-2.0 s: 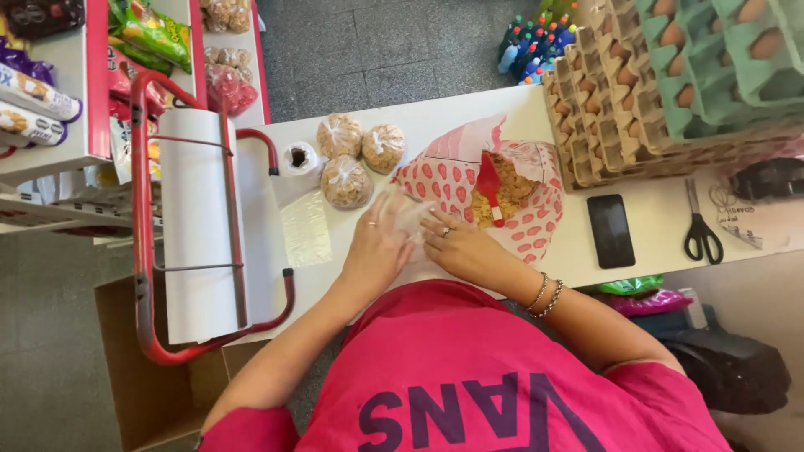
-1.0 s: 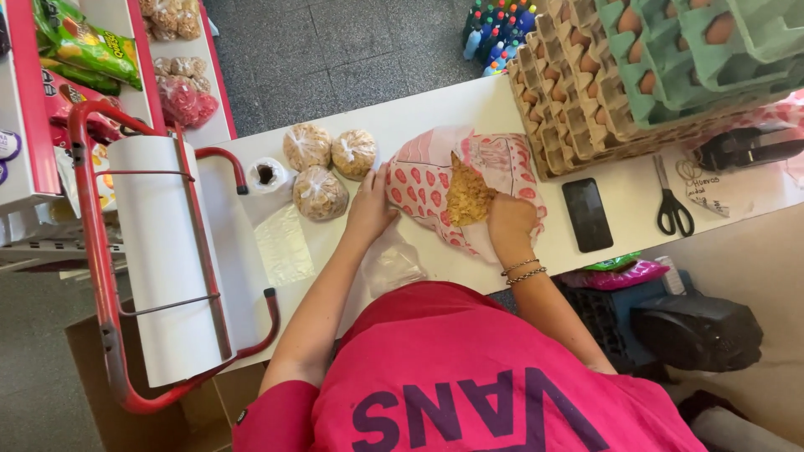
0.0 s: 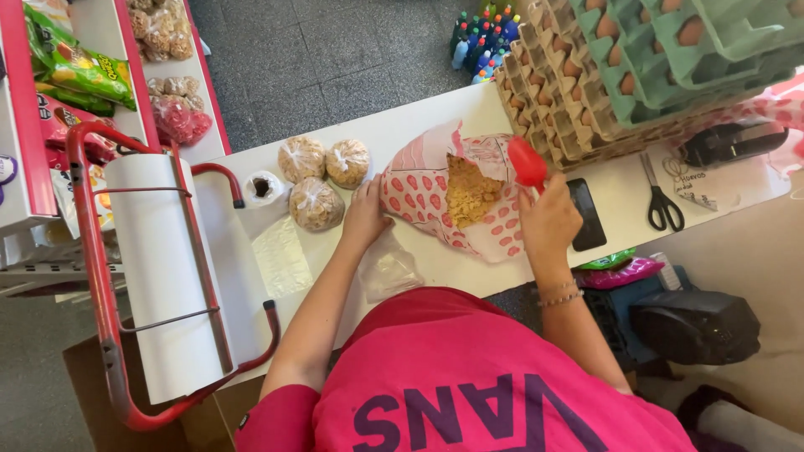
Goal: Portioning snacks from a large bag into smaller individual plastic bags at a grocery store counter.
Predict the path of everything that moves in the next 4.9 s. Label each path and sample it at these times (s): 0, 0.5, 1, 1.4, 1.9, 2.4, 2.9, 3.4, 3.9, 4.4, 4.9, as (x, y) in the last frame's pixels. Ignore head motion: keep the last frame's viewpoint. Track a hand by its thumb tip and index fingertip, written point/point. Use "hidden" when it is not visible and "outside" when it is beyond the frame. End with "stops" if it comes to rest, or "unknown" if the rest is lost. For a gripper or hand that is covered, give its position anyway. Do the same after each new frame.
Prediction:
red plastic scoop: (528, 164) (420, 118) (438, 103) (466, 76) (487, 173) (470, 182) (458, 192) (462, 187) (467, 181) (484, 194) (475, 212)
large pink patterned snack bag: (455, 192) (421, 189) (426, 185) (440, 166) (456, 165) (463, 173) (463, 173) (457, 171) (457, 177) stops
small clear plastic bag: (388, 269) (388, 269) (388, 269) (388, 269) (388, 269) (388, 269) (388, 269) (388, 269) (388, 269) (394, 253) (397, 231)
left hand: (392, 222)/(378, 174) (398, 218)/(380, 190) (404, 215)/(380, 188) (400, 214)/(376, 177) (400, 218)/(373, 182) (393, 213)/(375, 180) (405, 214)/(387, 179) (390, 214)/(380, 175) (382, 297)/(382, 280) (402, 266)/(399, 260) (392, 248)/(394, 231)
right hand: (521, 195)/(550, 180) (454, 140)/(467, 132) (468, 129)/(480, 123) (497, 106)/(507, 104) (506, 191)/(510, 191) (481, 203)/(490, 202) (467, 202)/(467, 204) (423, 199)/(417, 195) (482, 196)/(478, 202) (512, 214)/(503, 220) (500, 232)/(489, 233)

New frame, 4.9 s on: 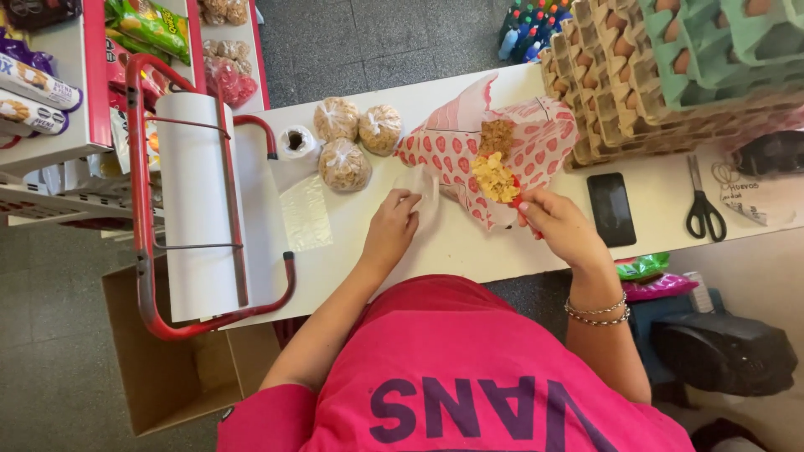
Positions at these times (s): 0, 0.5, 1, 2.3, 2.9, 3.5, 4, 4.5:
red plastic scoop: (501, 183) (436, 201) (403, 203) (492, 131) hidden hidden (479, 171) (497, 168)
small clear plastic bag: (421, 198) (403, 201) (393, 207) (424, 216) stops
left hand: (414, 214)/(418, 197) (396, 213)/(400, 192) (383, 217)/(391, 195) (411, 172)/(409, 136) (427, 178)/(419, 123) (426, 177)/(422, 125) (420, 206)/(429, 200) (405, 219)/(419, 213)
right hand: (525, 207)/(514, 208) (461, 213)/(459, 221) (415, 204)/(422, 210) (502, 152)/(509, 133) (450, 174)/(457, 173) (461, 183)/(448, 165) (477, 177)/(474, 158) (511, 193)/(506, 169)

